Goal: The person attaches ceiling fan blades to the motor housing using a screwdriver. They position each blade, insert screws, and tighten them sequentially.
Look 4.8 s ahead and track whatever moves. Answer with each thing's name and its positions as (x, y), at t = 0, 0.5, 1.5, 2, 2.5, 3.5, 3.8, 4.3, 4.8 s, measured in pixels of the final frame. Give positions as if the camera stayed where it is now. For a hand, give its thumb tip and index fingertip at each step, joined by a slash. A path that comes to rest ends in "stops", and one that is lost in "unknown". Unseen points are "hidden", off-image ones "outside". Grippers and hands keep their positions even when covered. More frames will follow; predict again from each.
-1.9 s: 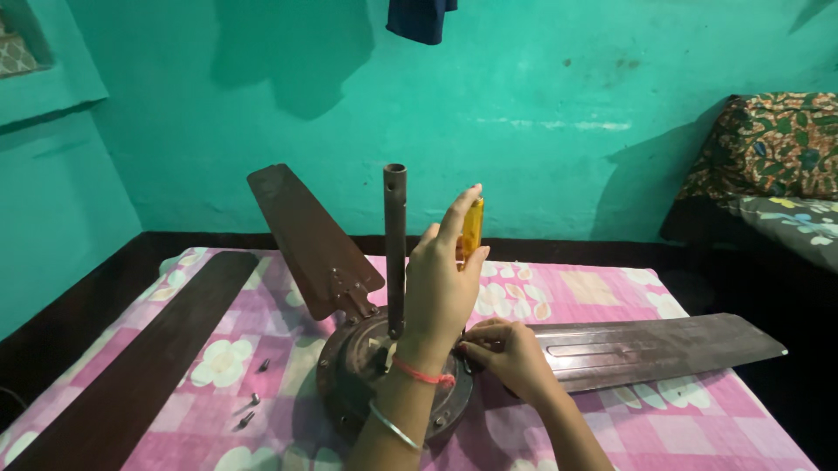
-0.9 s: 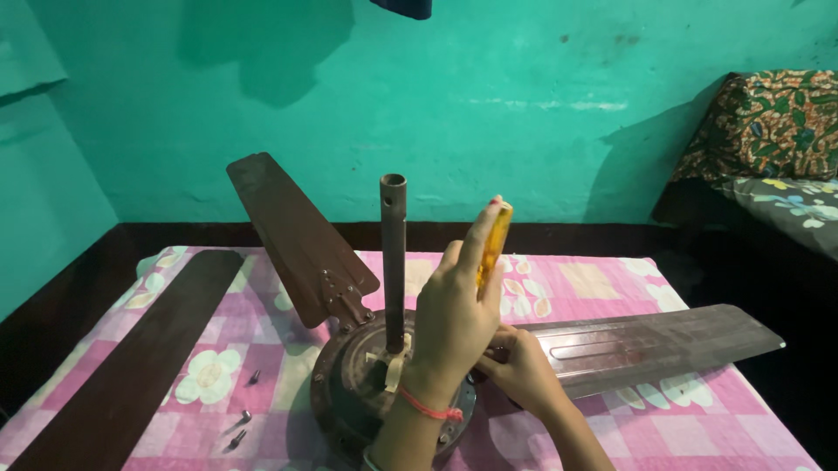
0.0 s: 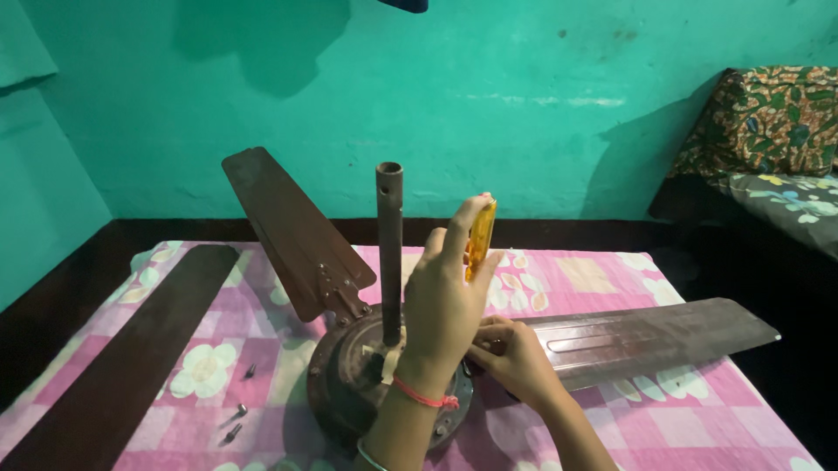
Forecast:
yellow-handled screwdriver: (478, 255) (477, 251) (487, 256) (483, 251) (486, 250) (497, 258) (501, 253) stops
brown fan blade: (631, 343) (631, 343) (631, 343) (631, 343) (631, 343) (631, 343) (625, 342) (643, 321) (657, 323)
left hand: (496, 254)/(476, 194) (491, 256)/(479, 191) (501, 260)/(495, 202) (496, 258)/(485, 194) (496, 259)/(488, 196) (512, 264)/(503, 202) (511, 264)/(508, 202) (510, 266)/(501, 200) (509, 261)/(500, 196)
right hand: (465, 347)/(462, 341) (464, 348)/(461, 339) (467, 346)/(464, 343) (466, 348)/(465, 347) (471, 353)/(464, 339) (564, 312)/(586, 292) (610, 354)/(660, 367) (595, 342)/(586, 341) (597, 350)/(593, 344)

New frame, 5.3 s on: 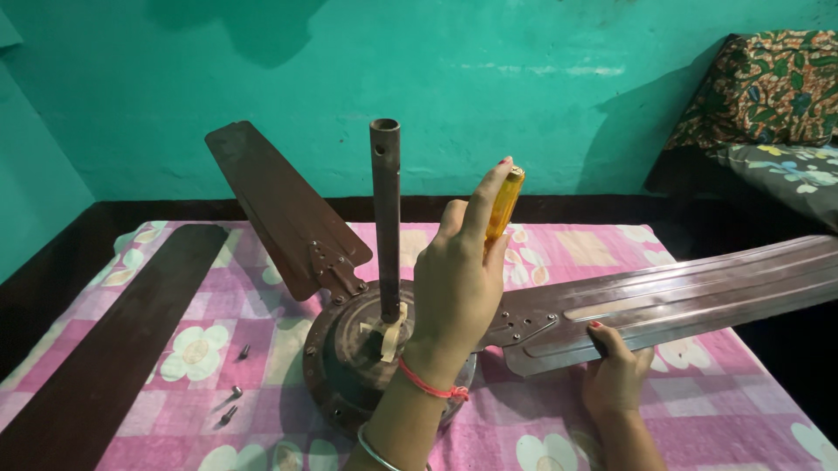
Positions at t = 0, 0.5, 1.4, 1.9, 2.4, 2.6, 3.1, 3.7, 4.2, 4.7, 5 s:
brown fan blade: (661, 300) (667, 308) (671, 306) (648, 333) (629, 339) (629, 339) (629, 339) (629, 339) (649, 336) (649, 333) (660, 329)
right hand: (596, 341)/(609, 325) (596, 348)/(593, 333) (593, 333)/(602, 327) (592, 334)/(675, 347) (464, 323)/(480, 258) (442, 312)/(454, 247) (435, 292)/(449, 236) (466, 304)/(481, 263) (653, 341)/(694, 369) (598, 344)/(598, 345) (600, 345)/(597, 342)

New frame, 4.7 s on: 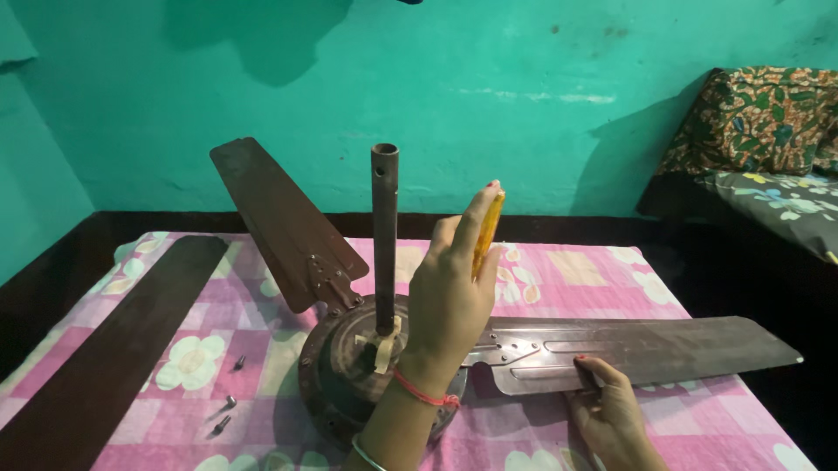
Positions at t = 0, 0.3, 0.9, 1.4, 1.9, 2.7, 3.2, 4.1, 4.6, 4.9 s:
brown fan blade: (634, 351) (643, 347) (648, 345) (645, 343) (643, 334) (644, 324) (650, 324) (682, 339) stops
right hand: (586, 362)/(587, 363) (588, 362)/(586, 359) (579, 353)/(578, 347) (580, 359)/(592, 350) (580, 352)/(593, 342) (577, 347)/(587, 333) (577, 346)/(587, 332) (578, 347)/(589, 340) stops

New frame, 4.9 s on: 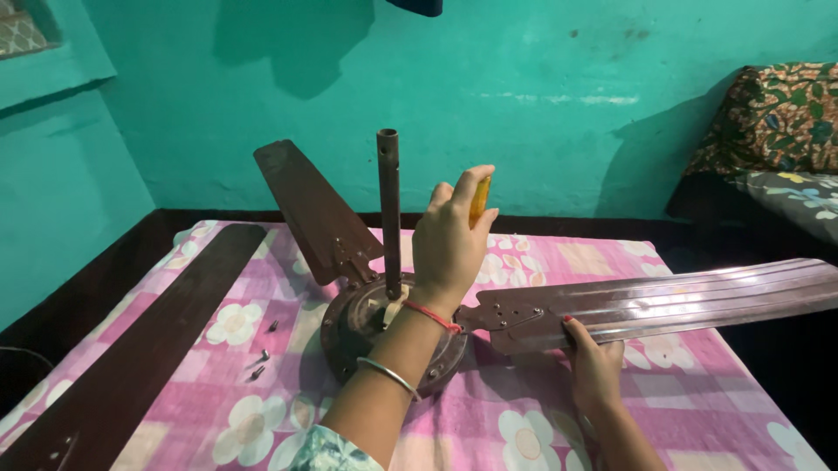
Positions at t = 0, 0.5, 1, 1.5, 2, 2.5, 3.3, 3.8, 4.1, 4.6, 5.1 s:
yellow-handled screwdriver: (478, 209) (483, 205) (482, 203) (481, 212) (475, 213) (482, 208) (469, 203) (464, 205) (476, 207) (522, 327) (468, 427)
left hand: (494, 213)/(486, 167) (493, 211)/(490, 160) (490, 211)/(491, 157) (495, 212)/(486, 165) (491, 210)/(483, 169) (498, 209)/(486, 170) (483, 206)/(470, 167) (480, 207)/(466, 165) (492, 209)/(478, 163) (530, 349)/(542, 302) (460, 369)/(448, 320)
right hand: (572, 321)/(585, 316) (571, 320)/(585, 314) (570, 319)/(582, 314) (570, 319)/(581, 315) (570, 319)/(580, 314) (571, 320)/(582, 315) (570, 319)/(582, 312) (572, 320)/(585, 314) (568, 317)/(573, 315) (553, 322)/(542, 320) (541, 333)/(536, 330)

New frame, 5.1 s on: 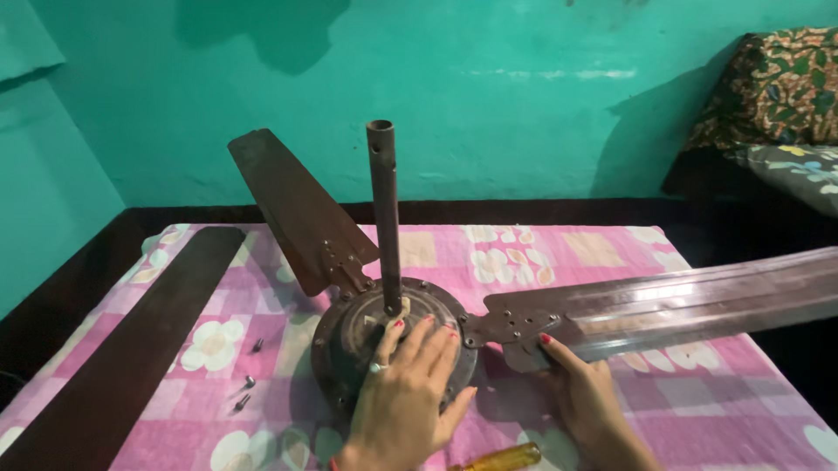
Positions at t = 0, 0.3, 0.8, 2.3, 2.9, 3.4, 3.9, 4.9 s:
brown fan blade: (661, 307) (647, 315) (641, 310) (477, 326) stops
left hand: (468, 395)/(453, 340) (460, 395)/(453, 339) (463, 393)/(455, 340) (468, 400)/(453, 361) (387, 328)/(362, 292) (380, 340)/(375, 309) (353, 355)/(356, 312) (251, 307)/(255, 291)
right hand: (551, 344)/(544, 340) (549, 350)/(550, 341) (554, 347)/(544, 341) (533, 339)/(584, 298) (497, 369)/(496, 336) (427, 380)/(434, 315) (375, 333)/(388, 268) (324, 366)/(329, 327)

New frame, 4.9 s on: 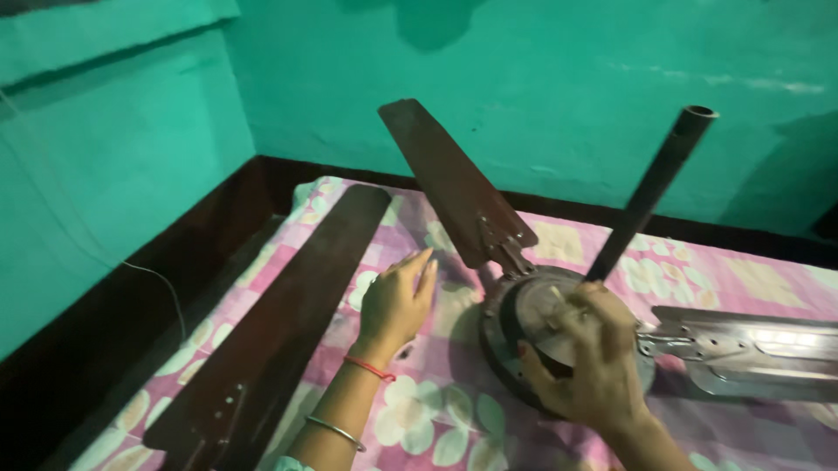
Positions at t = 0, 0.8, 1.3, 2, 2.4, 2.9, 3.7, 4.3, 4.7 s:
small metal screw: hidden (405, 310) (420, 299) (436, 282) (432, 276) (424, 275) (426, 270) (426, 274) (448, 303)
small metal screw: (415, 335) (415, 335) (415, 335) (416, 327) (413, 310) (409, 329) (426, 343) (434, 323) (427, 306)
left hand: (434, 270)/(431, 257) (397, 291)/(405, 272) (415, 308)/(416, 302) (408, 339)/(418, 326) (412, 316)/(419, 307) (411, 317)/(419, 311) (427, 360)/(423, 341) (429, 332)/(421, 324) (429, 312)/(421, 311)
right hand: (525, 339)/(553, 303) (433, 319)/(409, 317) (428, 301)/(418, 296) (439, 282)/(428, 271) (440, 275)/(430, 259) (433, 276)/(423, 266) (428, 277)/(423, 266) (427, 280)/(420, 267) (455, 318)/(449, 299)

